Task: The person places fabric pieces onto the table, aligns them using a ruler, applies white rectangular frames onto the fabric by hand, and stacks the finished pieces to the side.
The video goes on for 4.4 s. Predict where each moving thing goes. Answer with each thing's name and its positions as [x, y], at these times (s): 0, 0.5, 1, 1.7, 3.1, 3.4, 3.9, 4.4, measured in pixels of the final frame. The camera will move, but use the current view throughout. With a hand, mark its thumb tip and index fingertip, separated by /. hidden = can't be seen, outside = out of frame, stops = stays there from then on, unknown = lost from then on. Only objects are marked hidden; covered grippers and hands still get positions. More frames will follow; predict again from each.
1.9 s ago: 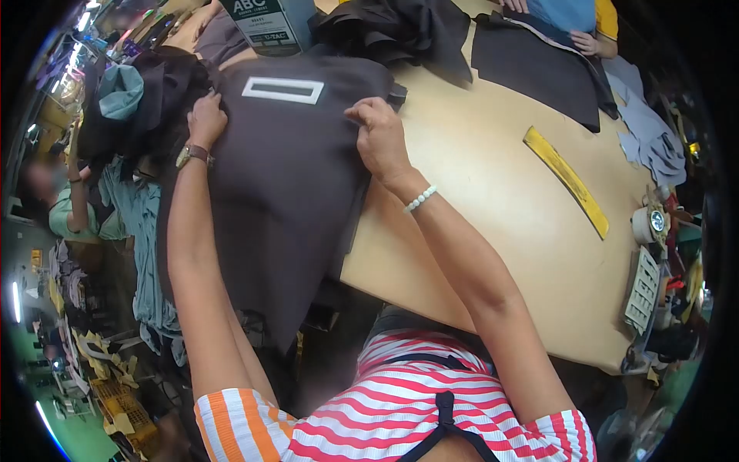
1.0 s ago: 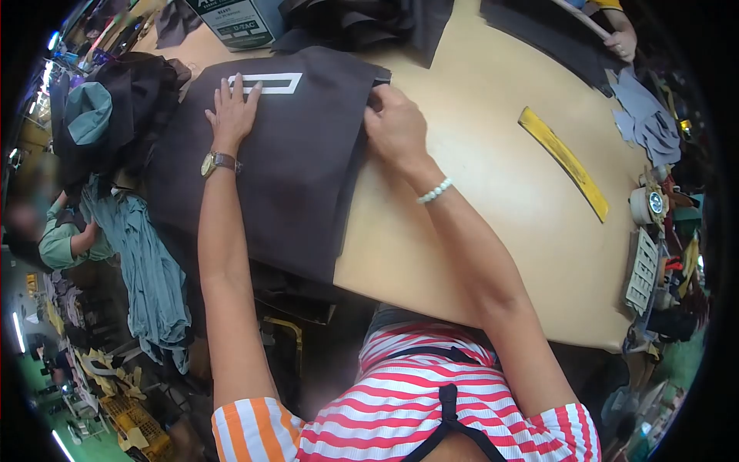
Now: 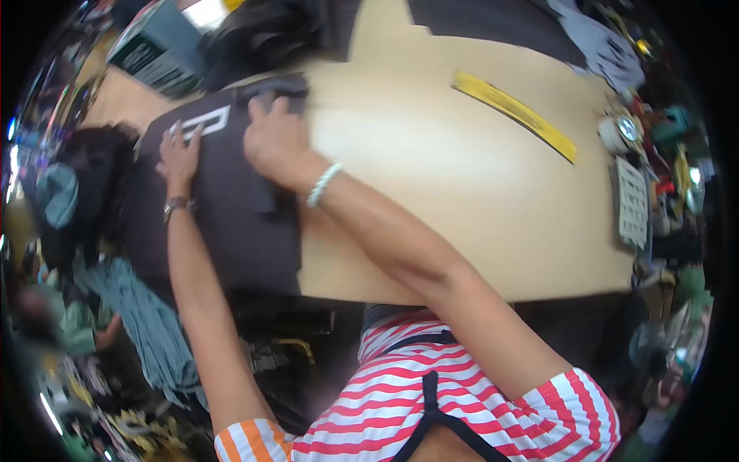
dark brown fabric piece: hidden [607, 349] [607, 349] [599, 352] [498, 222] [477, 233] [498, 252] [480, 248]
left hand: [199, 130]/[176, 122] [186, 135]/[173, 122] [184, 140]/[177, 124] [182, 135]/[172, 119] [395, 194]/[399, 219] [344, 219]/[338, 199] [394, 233]/[388, 210] [436, 275]/[424, 230]
right hand: [254, 137]/[256, 124] [580, 279]/[578, 279] [573, 312]/[574, 309] [570, 291]/[581, 289] [494, 173]/[511, 143] [529, 243]/[553, 216] [567, 192]/[575, 174] [516, 120]/[526, 110]

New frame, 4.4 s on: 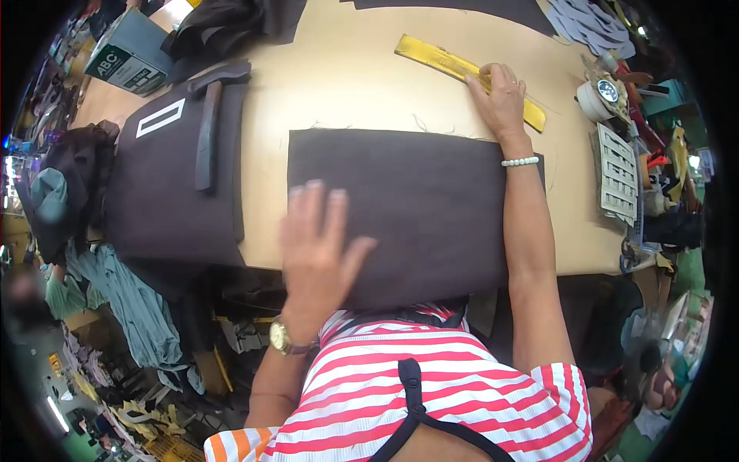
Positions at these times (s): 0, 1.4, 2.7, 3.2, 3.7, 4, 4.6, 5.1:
dark brown fabric piece: [410, 214] [419, 227] stops
yellow ruler: [472, 76] [424, 180] [429, 165] [432, 164] [424, 164] [428, 160] stops
left hand: [365, 244]/[341, 195] [375, 218]/[322, 173] [352, 206]/[341, 172] [358, 202]/[326, 163] [357, 211]/[325, 171] [356, 203]/[343, 168] stops
right hand: [468, 81]/[481, 70] [509, 209]/[533, 186] [515, 200]/[526, 182] [509, 195]/[525, 177] [505, 197]/[516, 176] [502, 198]/[512, 179] [498, 197]/[513, 175] [496, 196]/[513, 174]

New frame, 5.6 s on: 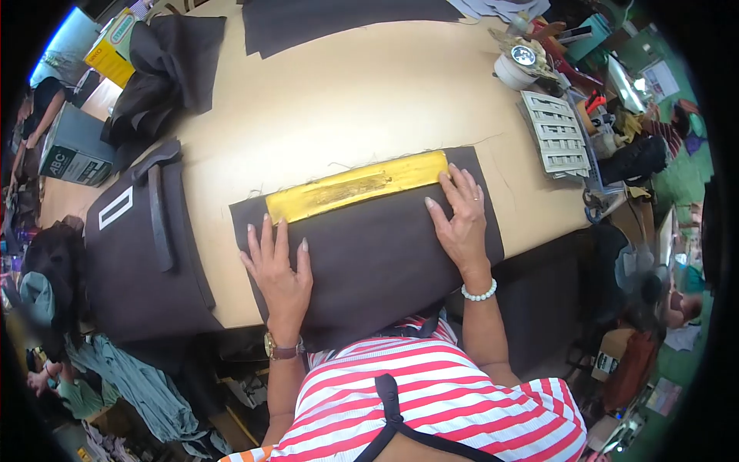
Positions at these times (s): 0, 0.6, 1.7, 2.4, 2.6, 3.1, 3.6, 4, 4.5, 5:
white rectangular frame: hidden hidden hidden hidden hidden hidden hidden [555, 155] [467, 186] [367, 218]
left hand: [301, 246]/[282, 219] [301, 247]/[282, 219] [316, 234]/[297, 207] [307, 227]/[321, 197] [310, 228]/[323, 200] [314, 227]/[322, 201] [314, 227]/[322, 199] [314, 225]/[322, 198] [305, 207]/[311, 199] [303, 233]/[298, 202]
right hand: [431, 201]/[444, 175] [430, 201]/[443, 174] [399, 199]/[424, 163] [474, 144]/[477, 140] [559, 141]/[558, 138] [549, 175]/[546, 145] [556, 166]/[554, 150] [563, 174]/[561, 154] [527, 174]/[526, 146] [410, 199]/[412, 186]

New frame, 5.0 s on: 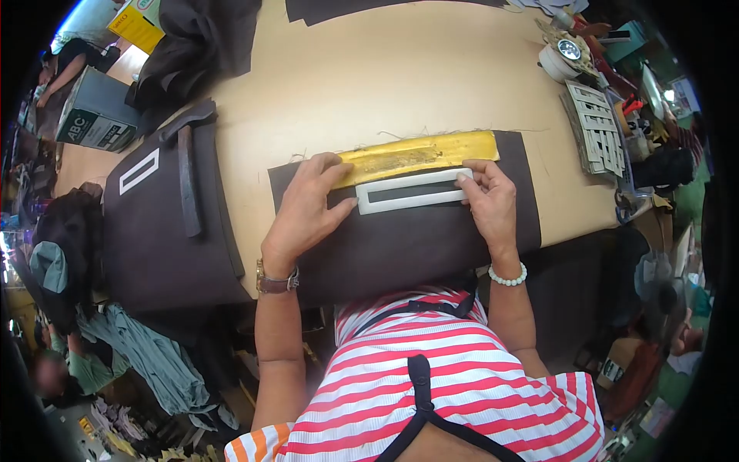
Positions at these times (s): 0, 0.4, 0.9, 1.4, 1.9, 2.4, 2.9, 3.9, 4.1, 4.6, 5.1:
dark brown fabric piece: [404, 225] [404, 225] [404, 225] [404, 225] [404, 225] [404, 225] [404, 225] [404, 208] [416, 216] [159, 278] [194, 238]
yellow ruler: [410, 155] [409, 156] [408, 158] [406, 158] [407, 155] [444, 53] stops
white rectangular frame: [416, 191] [415, 190] [418, 189] [418, 189] [420, 187] [414, 190] [412, 188] [416, 198] [417, 212] [86, 228] [144, 177]
left hand: [351, 200]/[348, 168] [354, 199]/[347, 168] [355, 202]/[350, 166] [356, 204]/[356, 171] [350, 229]/[365, 199] [352, 224]/[366, 199] [353, 231]/[366, 203] [314, 241]/[291, 226] [313, 245]/[305, 237] [58, 282]/[47, 275] [107, 221]/[99, 207]
right hand: [461, 175]/[463, 163] [464, 175]/[472, 160] [470, 177]/[481, 159] [466, 183]/[471, 172] [346, 260]/[367, 183] [443, 204]/[476, 163] [400, 232]/[407, 202] [505, 139]/[528, 129] [510, 188]/[515, 184] [137, 141]/[139, 100] [180, 119]/[181, 89]

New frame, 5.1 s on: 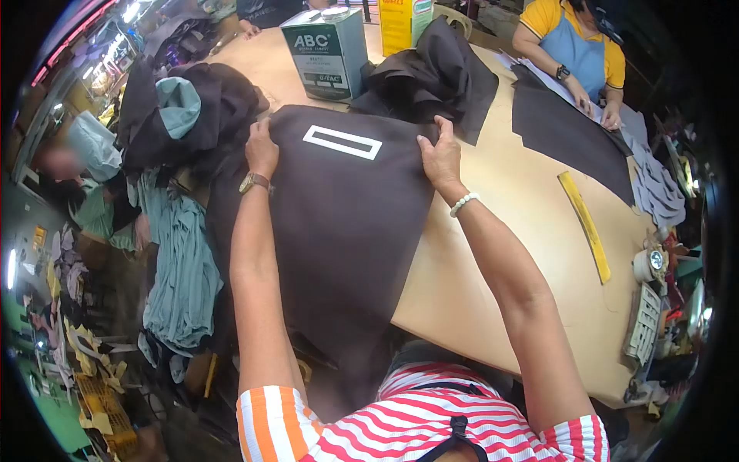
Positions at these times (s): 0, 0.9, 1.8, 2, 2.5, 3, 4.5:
metal hammer: hidden [435, 153] [376, 195] [366, 187] [396, 184] stops
dark brown fabric piece: [341, 225] [338, 198] stops
dark brown fabric piece: hidden hidden hidden hidden hidden [549, 459] [533, 312]
left hand: [265, 137]/[269, 120] [359, 142]/[328, 124] [362, 145]/[328, 122] [352, 147]/[328, 122] [331, 147]/[338, 131] [348, 128]/[331, 104] [488, 267]/[482, 240]
right hand: [421, 136]/[438, 116] [437, 156]/[435, 149] [427, 186]/[424, 178] [420, 162]/[419, 156] [482, 293]/[502, 258] [566, 410]/[574, 415] [554, 302]/[575, 284]

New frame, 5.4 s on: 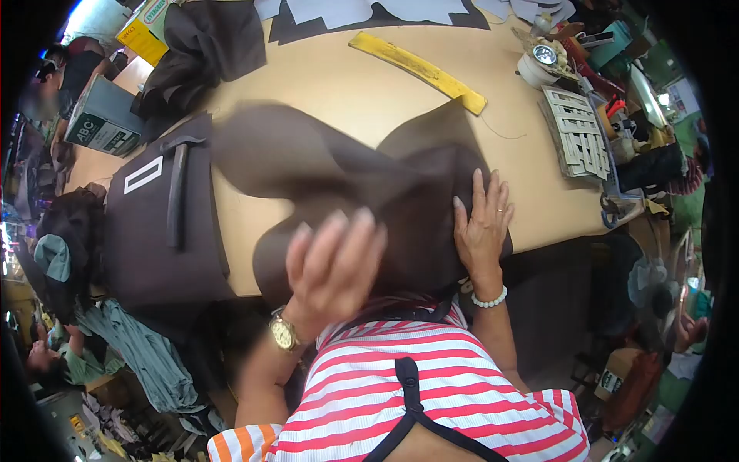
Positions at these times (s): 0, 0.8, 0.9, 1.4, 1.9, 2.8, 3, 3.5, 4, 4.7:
yellow ruler: [419, 67] [419, 67] [418, 65] [411, 68] [385, 188] [412, 191] [424, 212] [407, 206] [407, 203] [388, 170]
dark brown fabric piece: [375, 202] [364, 213] [364, 213] [364, 213] [364, 213] [364, 213] [364, 210] [383, 217] stops
left hand: [351, 242]/[367, 223] [422, 280]/[422, 218] [423, 280]/[424, 219] [437, 275]/[430, 226] [389, 246]/[377, 218] [367, 252]/[357, 209] [344, 243]/[311, 195] [340, 249]/[298, 204] [336, 247]/[300, 205] [321, 212]/[306, 187]
right hand: [457, 200]/[481, 172] [474, 156]/[486, 140] [451, 102]/[460, 86] [423, 61]/[428, 61] [461, 181]/[470, 168] [423, 170]/[431, 170] [404, 195]/[415, 191] [462, 200]/[496, 170] [475, 196]/[505, 170] [476, 177]/[480, 161]

